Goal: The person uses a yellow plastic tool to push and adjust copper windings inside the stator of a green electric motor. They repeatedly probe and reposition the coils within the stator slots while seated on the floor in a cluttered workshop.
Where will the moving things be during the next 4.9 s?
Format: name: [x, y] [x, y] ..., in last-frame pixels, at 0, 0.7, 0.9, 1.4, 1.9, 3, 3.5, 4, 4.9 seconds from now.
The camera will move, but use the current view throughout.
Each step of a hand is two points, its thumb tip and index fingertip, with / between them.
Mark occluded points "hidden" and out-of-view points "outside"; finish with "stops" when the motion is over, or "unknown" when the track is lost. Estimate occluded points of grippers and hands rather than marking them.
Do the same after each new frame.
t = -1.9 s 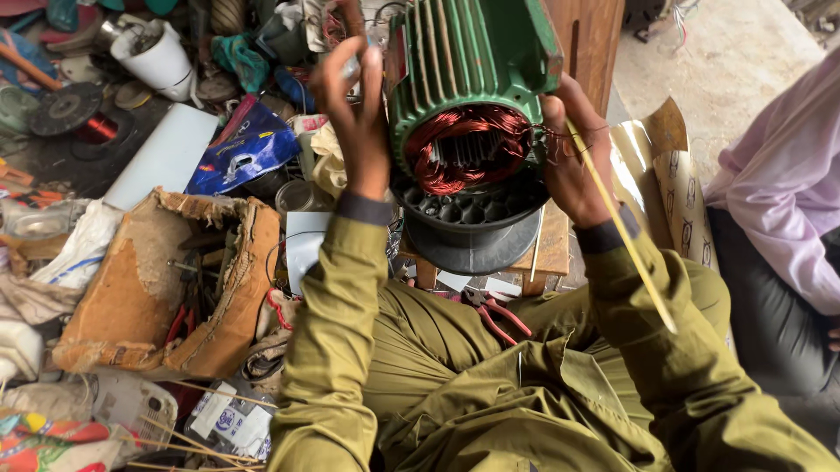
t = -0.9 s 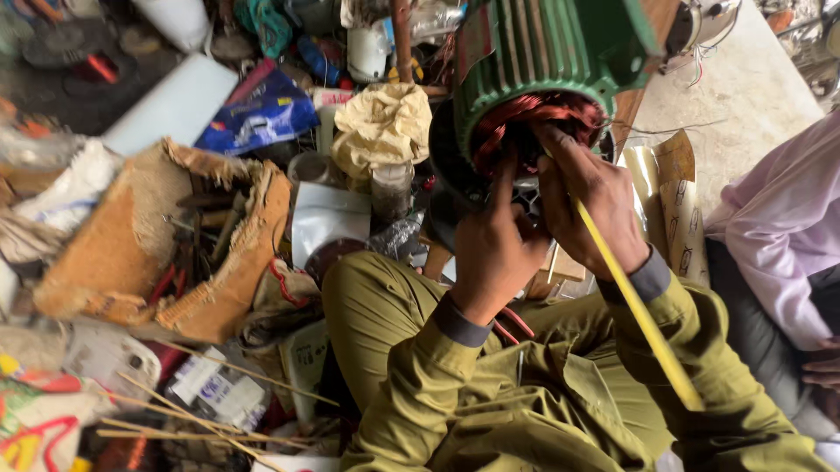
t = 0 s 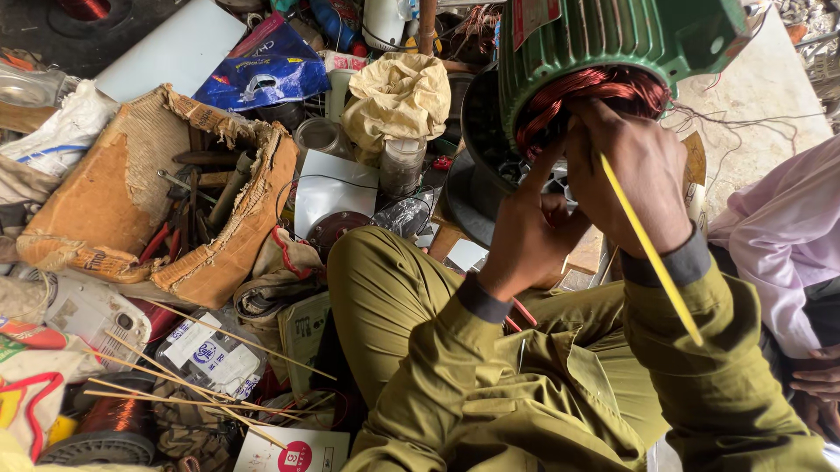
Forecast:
long yellow plastic strip tool: [637, 223] [676, 213] [656, 247] [704, 243] [636, 226] [622, 208] [621, 257] [676, 290] [684, 244]
left hand: [583, 212]/[556, 132] [590, 208]/[547, 125] [577, 212]/[547, 134] [583, 204]/[555, 153] [575, 205]/[544, 132] [549, 208]/[553, 138] [561, 237]/[571, 175] [567, 188]/[545, 145] [564, 189]/[554, 149]
right hand: [577, 134]/[575, 116] [586, 132]/[567, 116] [591, 153]/[570, 124] [601, 140]/[577, 109] [576, 120]/[575, 108] [577, 116]/[568, 103] [584, 147]/[569, 127] [599, 167]/[574, 143] [596, 140]/[580, 122]

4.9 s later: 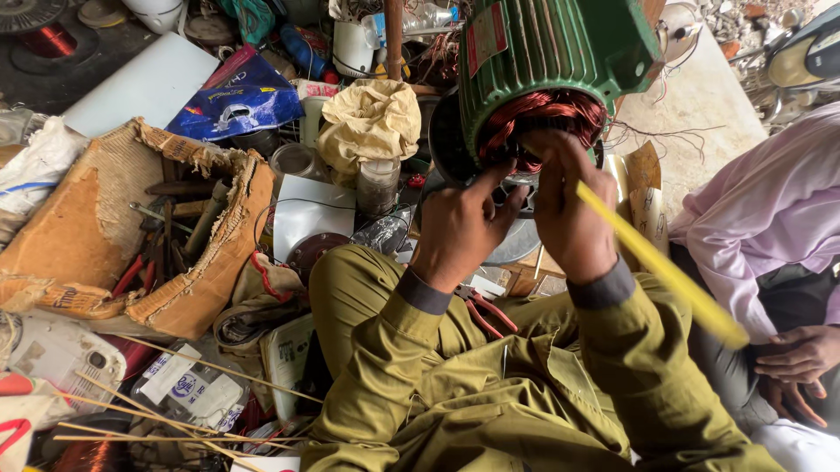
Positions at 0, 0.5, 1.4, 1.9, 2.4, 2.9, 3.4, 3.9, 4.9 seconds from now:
long yellow plastic strip tool: [633, 240] [642, 254] [640, 196] [684, 241] [670, 237] [699, 212] [698, 272] [610, 218] [545, 272]
left hand: [525, 196]/[513, 159] [533, 198]/[511, 152] [529, 201]/[510, 155] [532, 194]/[516, 160] [525, 191]/[516, 155] [527, 180]/[510, 145] [529, 161]/[510, 146] [495, 179]/[511, 152] [511, 181]/[504, 164]
right hand: [549, 149]/[533, 134] [556, 167]/[535, 144] [542, 136]/[529, 129] [583, 159]/[565, 136] [577, 153]/[554, 138] [574, 159]/[554, 151] [606, 174]/[586, 148] [529, 125]/[525, 118] [517, 167]/[510, 143]

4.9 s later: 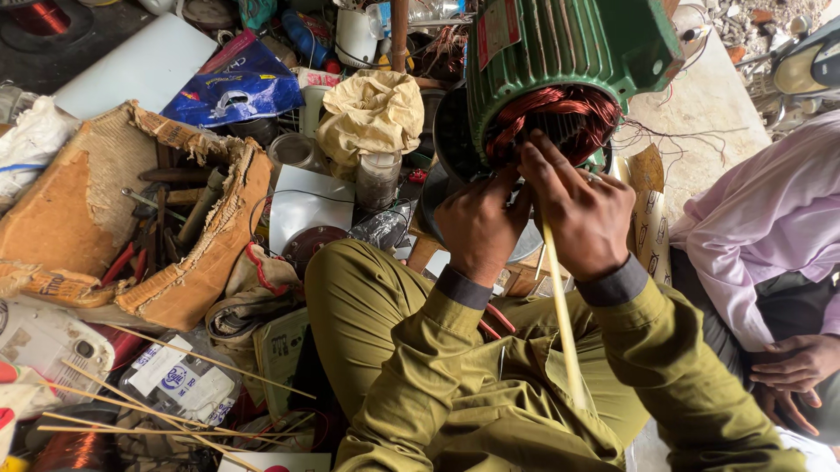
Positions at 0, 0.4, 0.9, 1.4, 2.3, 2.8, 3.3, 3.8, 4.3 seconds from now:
long yellow plastic strip tool: [556, 282] [543, 270] [602, 265] [639, 233] [635, 233] [552, 236] [585, 227] [675, 220] [672, 234]
left hand: [523, 186]/[516, 168] [519, 185]/[517, 166] [535, 176]/[521, 155] [528, 180]/[525, 145] [533, 178]/[530, 149] [525, 186]/[527, 155] [531, 181]/[530, 155] [539, 177]/[521, 151] [537, 181]/[523, 154]
right hand: [531, 172]/[525, 147] [525, 175]/[520, 147] [543, 153]/[536, 135] [540, 126]/[536, 127] [544, 129]/[544, 129] [537, 137]/[537, 130] [540, 141]/[537, 131] [560, 144]/[547, 132] [565, 150]/[539, 130]

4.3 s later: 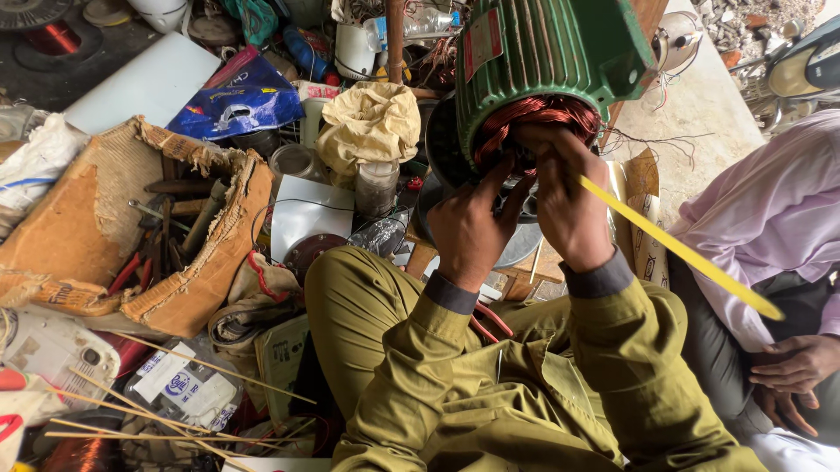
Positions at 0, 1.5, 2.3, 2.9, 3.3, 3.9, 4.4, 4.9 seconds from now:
long yellow plastic strip tool: [650, 228] [627, 248] [629, 235] [652, 253] [606, 229] [522, 237] [603, 211] [605, 283]
left hand: [523, 180]/[509, 155] [523, 203]/[502, 135] [529, 194]/[506, 128] [535, 206]/[509, 130] [527, 200]/[513, 139] [516, 204]/[503, 147] [517, 205]/[503, 147] [492, 163]/[423, 133]
right hand: [548, 150]/[523, 131] [542, 143]/[533, 125] [542, 151]/[528, 134] [561, 156]/[544, 132] [523, 141]/[521, 125] [515, 152]/[511, 124] [536, 144]/[524, 124] [545, 182]/[524, 156]

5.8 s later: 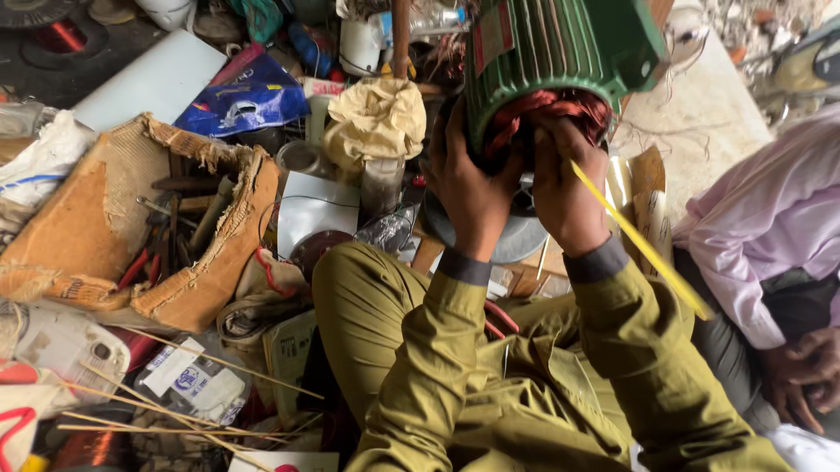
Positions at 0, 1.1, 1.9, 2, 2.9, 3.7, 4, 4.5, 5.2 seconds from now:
long yellow plastic strip tool: [622, 224] [588, 273] [634, 237] [637, 229] [638, 251] [634, 208] [651, 235] [643, 244] [643, 287]
left hand: [525, 140]/[462, 93] [517, 152]/[461, 101] [519, 154]/[466, 101] [522, 154]/[466, 100] [547, 142]/[465, 90] [526, 162]/[526, 130] [531, 165]/[532, 138] [525, 186]/[522, 153] [530, 195]/[522, 152]
right hand: [547, 126]/[538, 114] [549, 171]/[532, 144] [554, 141]/[551, 128] [552, 139]/[547, 127] [568, 156]/[558, 133] [551, 128]/[530, 131] [564, 150]/[541, 129] [562, 158]/[548, 144] [567, 184]/[563, 177]

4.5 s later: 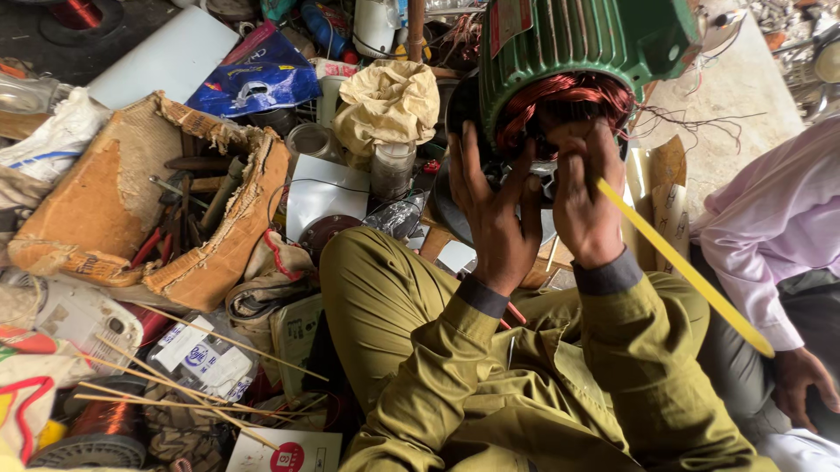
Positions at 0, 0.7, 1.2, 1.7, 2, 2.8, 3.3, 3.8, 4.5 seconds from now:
long yellow plastic strip tool: [656, 240] [654, 284] [695, 277] [691, 285] [709, 283] [605, 215] [520, 232] [591, 243] [595, 268]
left hand: [534, 178]/[532, 143] [539, 187]/[533, 142] [532, 179]/[534, 151] [548, 158]/[541, 129] [545, 157]/[543, 131] [541, 163]/[539, 138] [551, 154]/[461, 123] [562, 149]/[473, 105] [571, 152]/[472, 104]
right hand: [574, 149]/[559, 135] [578, 176]/[575, 168] [590, 176]/[582, 170] [577, 179]/[568, 168] [615, 189]/[601, 183] [553, 126]/[550, 109] [548, 140]/[541, 116] [554, 163]/[542, 139] [560, 175]/[543, 159]

